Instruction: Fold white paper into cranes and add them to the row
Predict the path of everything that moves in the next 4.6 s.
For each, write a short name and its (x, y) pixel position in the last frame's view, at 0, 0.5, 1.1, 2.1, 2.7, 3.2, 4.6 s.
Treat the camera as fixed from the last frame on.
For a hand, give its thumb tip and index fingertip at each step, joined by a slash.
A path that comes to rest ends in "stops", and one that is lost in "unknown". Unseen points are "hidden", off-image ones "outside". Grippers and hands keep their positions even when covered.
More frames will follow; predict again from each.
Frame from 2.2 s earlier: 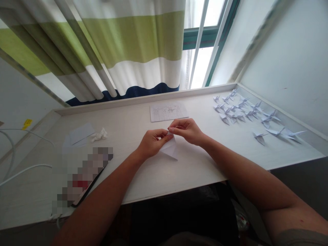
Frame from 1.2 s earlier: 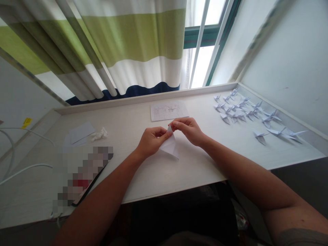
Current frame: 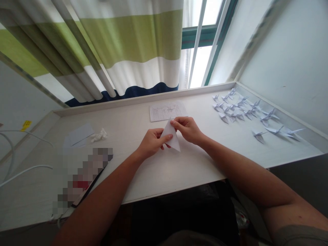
white folded origami paper: (171, 137) (172, 136) (170, 133) (163, 126) (165, 127) (161, 123) (161, 120)
left hand: (175, 135)/(173, 137) (174, 131)/(173, 137) (173, 130)/(172, 135) (166, 124)/(164, 131) (165, 124)/(164, 133) (163, 120)/(161, 127) (160, 119)/(164, 127)
right hand: (169, 121)/(174, 130) (169, 122)/(176, 133) (167, 125)/(175, 134) (165, 131)/(173, 136) (166, 127)/(173, 136) (165, 129)/(173, 137) (170, 125)/(180, 133)

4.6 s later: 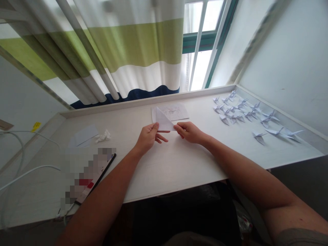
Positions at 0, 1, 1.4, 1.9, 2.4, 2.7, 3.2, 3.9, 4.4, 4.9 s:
white folded origami paper: (163, 122) (170, 130) (175, 135) (179, 139) (179, 141) (178, 139) (179, 140) (163, 128) (167, 123) (167, 126)
left hand: (163, 121)/(166, 128) (170, 129)/(167, 139) (172, 131)/(168, 143) (175, 134)/(172, 137) (176, 133)/(172, 140) (178, 133)/(175, 140) (179, 135)/(175, 139) (171, 128)/(162, 138) (166, 126)/(162, 131) (166, 127)/(163, 126)
right hand: (172, 126)/(181, 134) (174, 127)/(182, 134) (174, 126)/(181, 134) (173, 125)/(181, 132) (174, 123)/(183, 131) (174, 121)/(183, 129) (174, 119)/(179, 128) (167, 133)/(167, 130) (175, 120)/(177, 122) (171, 125)/(174, 123)

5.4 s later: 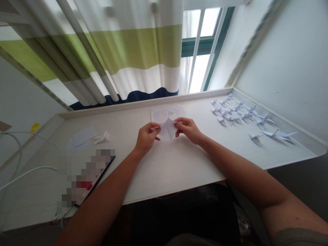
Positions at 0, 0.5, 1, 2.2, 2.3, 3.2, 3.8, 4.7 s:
white folded origami paper: (168, 130) (166, 126) (167, 129) (172, 135) (171, 133) (165, 125) (166, 125) (167, 128)
left hand: (162, 128)/(161, 127) (163, 127)/(161, 126) (165, 129)/(162, 129) (171, 136)/(169, 124) (170, 134)/(167, 123) (166, 129)/(160, 119) (166, 130)/(160, 118) (165, 129)/(158, 124)
right hand: (172, 125)/(172, 125) (171, 124)/(170, 124) (170, 129)/(169, 127) (173, 129)/(171, 126) (172, 127)/(170, 122) (169, 132)/(168, 122) (171, 127)/(171, 121) (171, 127)/(174, 125)

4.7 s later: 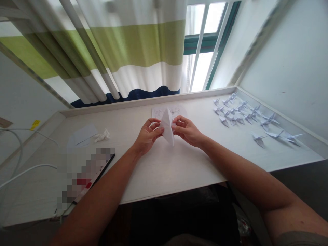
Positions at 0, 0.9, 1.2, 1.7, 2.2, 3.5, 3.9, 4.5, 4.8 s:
left hand: (165, 129)/(158, 123) (170, 129)/(167, 124) (171, 132)/(167, 121) (168, 128)/(166, 128) (168, 129)/(168, 128) (168, 132)/(167, 132) (163, 127)/(163, 126) stops
right hand: (172, 127)/(174, 124) (169, 127)/(169, 125) (168, 129)/(167, 125) (167, 129)/(167, 130) (168, 128)/(168, 129) (172, 122)/(173, 123) (166, 131)/(168, 126) (167, 130)/(169, 127) (167, 132)/(169, 121)

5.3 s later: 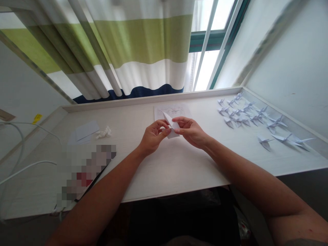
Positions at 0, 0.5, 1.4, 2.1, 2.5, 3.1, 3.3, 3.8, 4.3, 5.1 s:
left hand: (172, 130)/(167, 131) (169, 126)/(163, 126) (171, 130)/(167, 121) (172, 130)/(170, 124) (172, 132)/(172, 120) (175, 133)/(172, 125) (173, 130)/(167, 125) (171, 128)/(168, 124) (174, 130)/(169, 127) (174, 132)/(166, 126)
right hand: (174, 131)/(173, 121) (169, 133)/(175, 124) (175, 126)/(176, 122) (172, 127)/(171, 123) (172, 128)/(170, 121) (173, 126)/(174, 126) (174, 126)/(175, 127) (175, 124)/(176, 124) (175, 125)/(175, 125) (171, 130)/(171, 129)

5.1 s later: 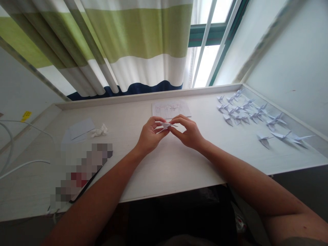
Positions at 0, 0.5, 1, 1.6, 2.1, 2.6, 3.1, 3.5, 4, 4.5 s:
left hand: (172, 130)/(164, 124) (169, 127)/(169, 126) (169, 128)/(165, 128) (169, 127)/(164, 124) (170, 129)/(162, 125) (165, 127)/(169, 126) (168, 131)/(171, 131) (167, 126)/(165, 127) (167, 129)/(163, 126) (173, 129)/(173, 129)
right hand: (169, 128)/(169, 127) (170, 127)/(168, 126) (169, 127)/(168, 124) (169, 127)/(173, 128) (167, 127)/(174, 124) (171, 122)/(174, 122) (173, 120)/(173, 121) (171, 123)/(174, 121) (168, 126)/(169, 125) (169, 125)/(171, 125)

